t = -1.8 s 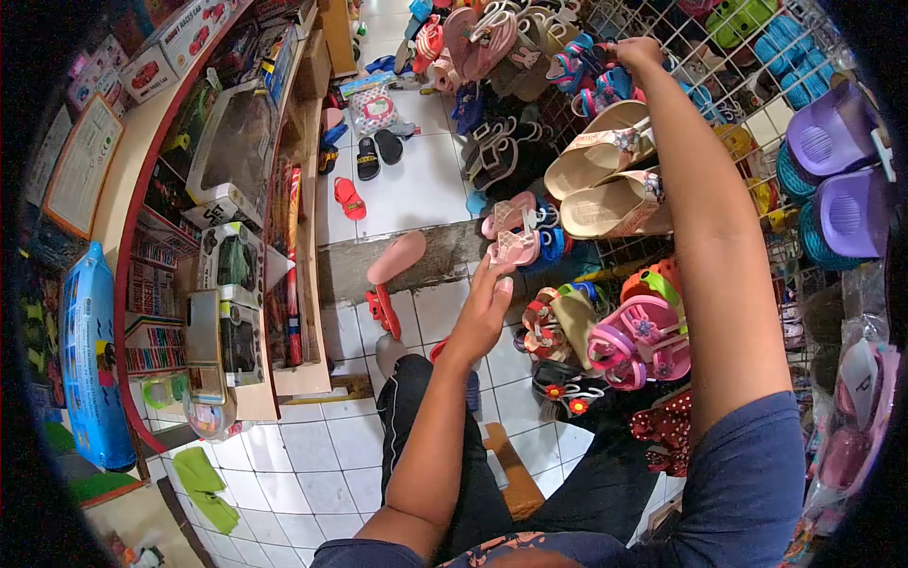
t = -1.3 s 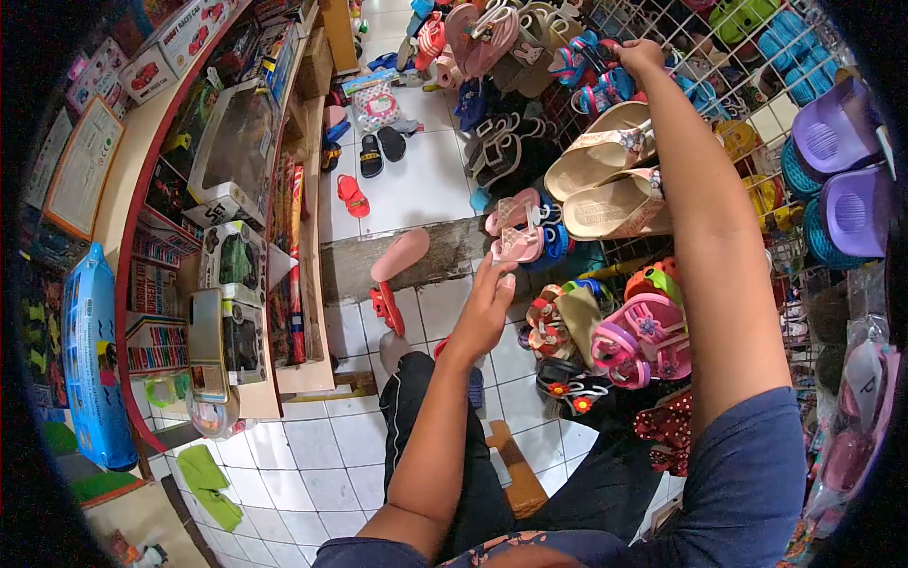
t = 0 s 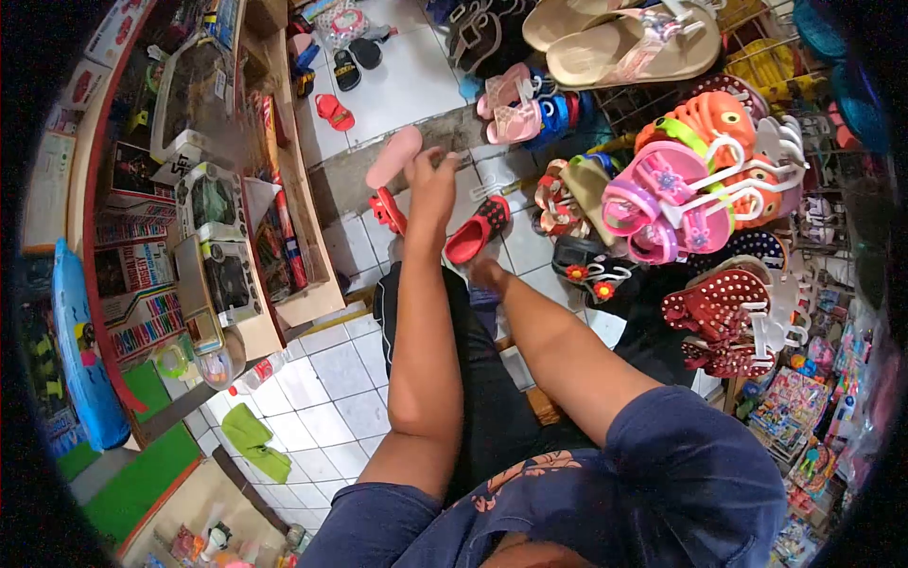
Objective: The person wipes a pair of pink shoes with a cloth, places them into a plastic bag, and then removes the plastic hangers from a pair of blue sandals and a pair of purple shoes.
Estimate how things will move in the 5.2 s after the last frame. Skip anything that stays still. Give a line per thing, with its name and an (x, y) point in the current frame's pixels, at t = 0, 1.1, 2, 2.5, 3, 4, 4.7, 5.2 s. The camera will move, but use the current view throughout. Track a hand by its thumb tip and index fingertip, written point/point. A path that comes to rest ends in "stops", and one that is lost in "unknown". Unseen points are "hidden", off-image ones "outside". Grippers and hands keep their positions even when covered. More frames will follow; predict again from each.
pair of small purple shoes on a white hanger: hidden (522, 205) (522, 205) (512, 210) (485, 238) (479, 265) (588, 442) (697, 546)
left hand: (450, 154)/(436, 148) (493, 206)/(473, 188) (484, 217)/(464, 194) (476, 226)/(456, 203) (478, 221)/(456, 201) (475, 216)/(454, 192) (494, 245)/(477, 206) (584, 350)/(578, 304)
right hand: (475, 273)/(478, 278) (477, 268)/(478, 256) (513, 256)/(525, 236) (513, 243)/(525, 235) (481, 296)/(485, 280) (499, 297)/(514, 268) (528, 316)/(557, 276) (574, 352)/(599, 312)

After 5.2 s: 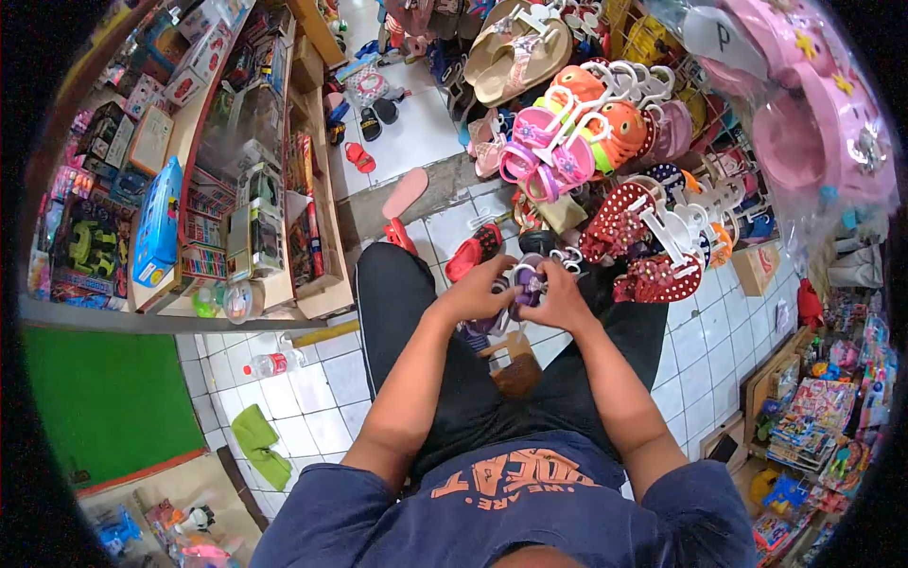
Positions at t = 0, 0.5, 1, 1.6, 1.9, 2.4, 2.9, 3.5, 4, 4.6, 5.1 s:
pair of small purple shoes on a white hanger: (508, 300) (542, 278) (537, 272) (536, 263) (532, 262) (531, 257) (536, 253) (534, 263) (534, 279) (530, 301) (544, 313)
left hand: (520, 296)/(516, 262) (516, 246)/(509, 241) (501, 239)/(505, 232) (498, 226)/(498, 223) (493, 228)/(496, 224) (492, 226)/(496, 226) (492, 224)/(495, 223) (507, 244)/(513, 236) (507, 250)/(511, 237) (499, 252)/(502, 246) (516, 270)/(516, 241)
right hand: (520, 308)/(539, 272) (515, 281)/(545, 239) (512, 271)/(537, 226) (512, 273)/(530, 220) (513, 274)/(529, 222) (514, 274)/(525, 222) (510, 270)/(534, 219) (518, 249)/(523, 235) (521, 252)/(526, 247) (525, 254)/(528, 249) (546, 244)/(540, 248)

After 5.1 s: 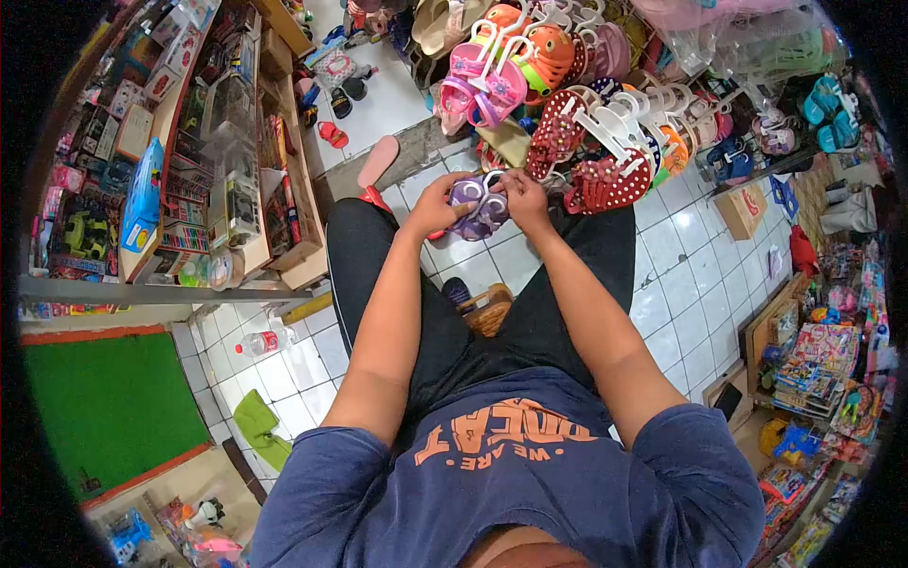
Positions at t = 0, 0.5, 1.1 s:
pair of small purple shoes on a white hanger: (477, 209) (477, 220) (473, 227)

